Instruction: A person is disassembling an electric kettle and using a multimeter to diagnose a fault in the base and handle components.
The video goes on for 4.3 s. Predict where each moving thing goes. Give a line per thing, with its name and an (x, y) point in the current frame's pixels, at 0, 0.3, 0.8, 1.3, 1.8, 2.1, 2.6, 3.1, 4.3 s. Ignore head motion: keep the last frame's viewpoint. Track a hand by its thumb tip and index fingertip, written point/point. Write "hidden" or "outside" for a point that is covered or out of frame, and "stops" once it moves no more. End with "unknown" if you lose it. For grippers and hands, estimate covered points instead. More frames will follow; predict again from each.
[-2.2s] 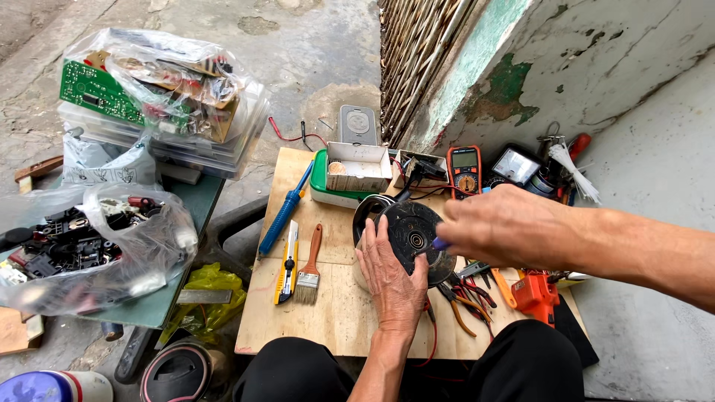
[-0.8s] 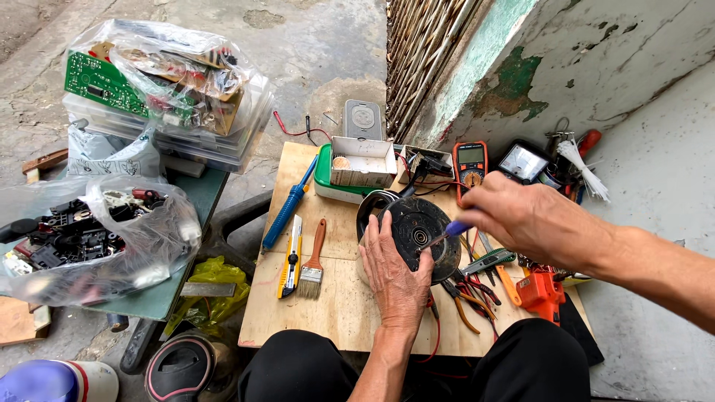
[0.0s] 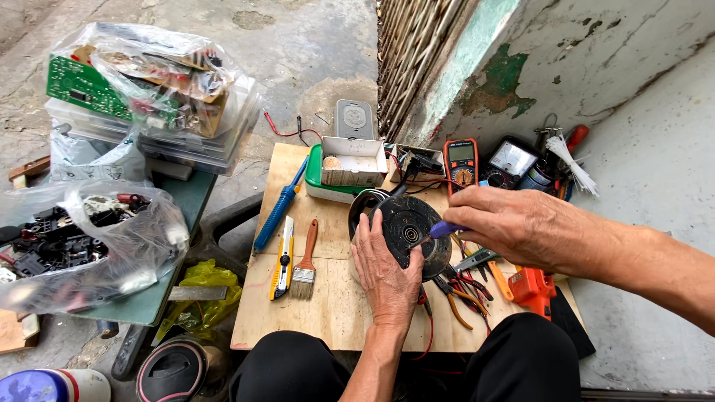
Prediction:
steel electric kettle with black base: (401, 236) (402, 237) (403, 236) (403, 236) (407, 236) (406, 236) (414, 241) (423, 243) (415, 245)
purple-handled screwdriver: (438, 230) (447, 230) (444, 230) (442, 229) (446, 228) (445, 231) (448, 221) (483, 226) (481, 232)
left hand: (415, 248)/(376, 212) (415, 249)/(378, 212) (414, 251)/(378, 214) (415, 248)/(379, 214) (417, 249)/(380, 212) (416, 248)/(379, 212) (432, 256)/(374, 212) (431, 267)/(402, 222) (440, 269)/(405, 242)
right hand: (459, 236)/(441, 222) (457, 206)/(475, 210) (452, 211)/(455, 211) (444, 213)/(476, 211) (451, 211)/(467, 206) (455, 244)/(446, 217) (441, 220)/(460, 203) (483, 205)/(508, 205) (487, 214)/(505, 212)

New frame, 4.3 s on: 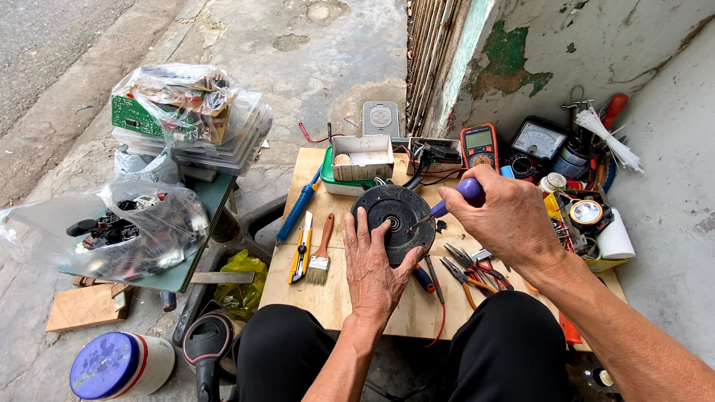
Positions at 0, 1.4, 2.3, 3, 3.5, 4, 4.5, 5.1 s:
steel electric kettle with black base: (392, 226) (403, 230) (392, 222) (392, 225) (387, 225) (403, 227) (423, 239) (400, 252)
purple-handled screwdriver: (441, 208) (405, 192) (416, 192) (413, 215) (420, 228) (455, 246) (481, 273) (465, 316)
left hand: (421, 249)/(388, 224) (423, 235)/(418, 215) (414, 229)/(408, 225) (418, 232)/(413, 229) (320, 245)/(319, 237) (353, 242)/(390, 255) (368, 227)/(370, 237) (349, 213)/(349, 238)
right hand: (445, 190)/(465, 187) (386, 187)/(418, 185) (394, 189)/(427, 190) (416, 215)/(415, 205) (420, 233)/(432, 230) (457, 253)/(462, 245) (487, 280)/(484, 268) (468, 331)/(469, 305)

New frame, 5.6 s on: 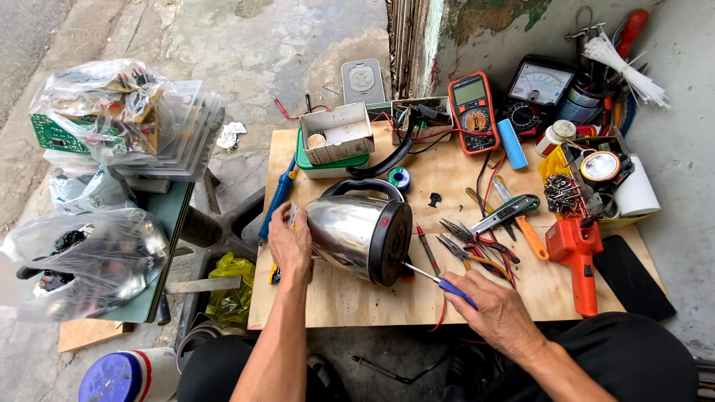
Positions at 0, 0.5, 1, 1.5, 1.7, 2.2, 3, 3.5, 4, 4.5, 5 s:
left hand: (298, 209)/(289, 203) (338, 192)/(313, 193) (338, 190)/(315, 193) (333, 193)/(313, 192) (334, 195)/(314, 193) (333, 197)/(313, 195) (335, 195)/(313, 193) (330, 197)/(312, 195) (332, 194)/(310, 197) stops
right hand: (445, 296)/(442, 274) (441, 278)/(432, 273) (438, 285)/(443, 269) (437, 278)/(455, 274) (436, 271)/(445, 292) (445, 277)/(456, 273) (442, 284)/(454, 277) (436, 281)/(448, 277) (438, 276)/(438, 286) (436, 267)/(443, 286) (436, 260)/(444, 276)

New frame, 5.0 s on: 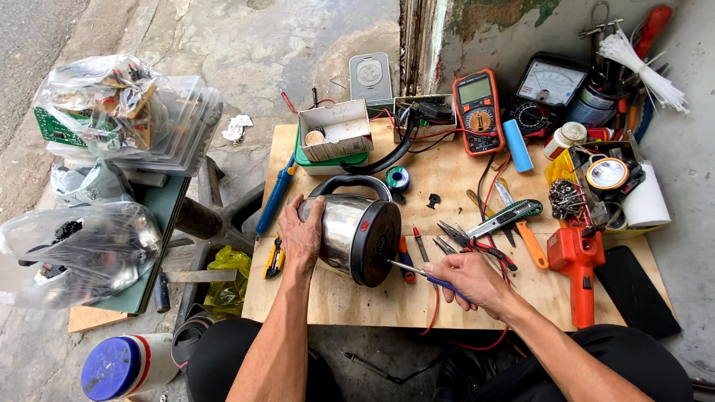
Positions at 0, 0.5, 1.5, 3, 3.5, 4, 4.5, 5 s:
purple-handled screwdriver: (432, 278) (426, 277) (436, 284) (411, 276) (414, 270) (420, 273) (429, 259) (427, 259)
right hand: (427, 265)/(436, 281) (429, 280)/(431, 283) (434, 286)/(425, 283) (412, 290)/(413, 270) (416, 280)/(414, 265) (418, 279)/(407, 272) (427, 266)/(418, 261) (424, 264)/(416, 263)

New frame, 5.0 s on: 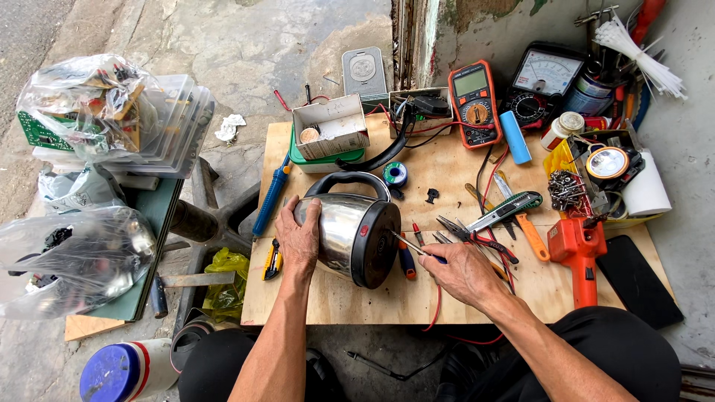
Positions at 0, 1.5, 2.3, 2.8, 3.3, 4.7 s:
steel electric kettle with black base: (351, 233) (350, 233) (363, 241) (361, 253) (362, 248) (359, 242)
purple-handled screwdriver: (428, 255) (421, 247) (443, 265) (446, 272) (430, 312) (430, 312)
left hand: (316, 198)/(297, 196) (316, 199)/(297, 196) (348, 225)/(335, 225) (354, 271)/(351, 254) (359, 280)/(316, 231) (360, 275)/(313, 228)
right hand: (425, 260)/(416, 259) (424, 251)/(416, 256) (445, 274)/(450, 281) (445, 284)/(448, 269) (421, 252)/(413, 251) (402, 250)/(422, 282)

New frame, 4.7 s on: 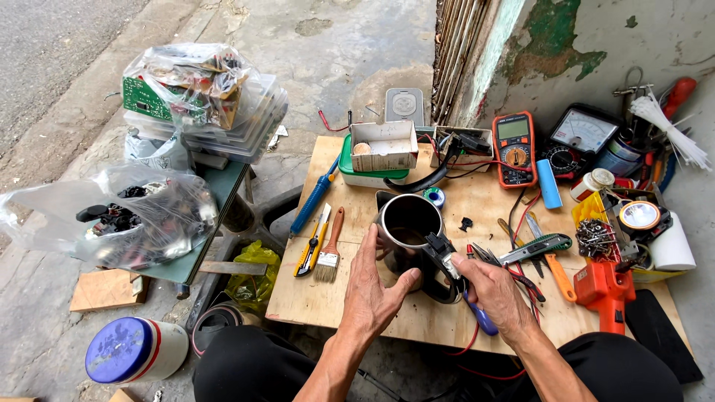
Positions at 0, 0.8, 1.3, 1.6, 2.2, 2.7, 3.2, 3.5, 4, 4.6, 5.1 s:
steel electric kettle with black base: (414, 243) (416, 244) (416, 244) (419, 244) (419, 244) (417, 246) (406, 241) (403, 226) (401, 230) (386, 227) (391, 225)
left hand: (414, 273)/(373, 225) (415, 275)/(373, 226) (415, 275)/(373, 226) (416, 277)/(375, 228) (416, 278)/(375, 228) (412, 281)/(372, 238) (439, 310)/(433, 303) (439, 275)/(425, 274) (403, 199)/(397, 207) (382, 180)/(376, 182) (399, 202)/(383, 217)
right hand: (455, 257)/(469, 291) (456, 271)/(463, 297) (455, 274)/(463, 298) (454, 264)/(444, 295) (458, 262)/(441, 288) (455, 274)/(444, 292) (438, 286)/(440, 298) (500, 247)/(468, 245) (485, 261)/(477, 265) (557, 296)/(554, 288) (440, 347)/(455, 364)

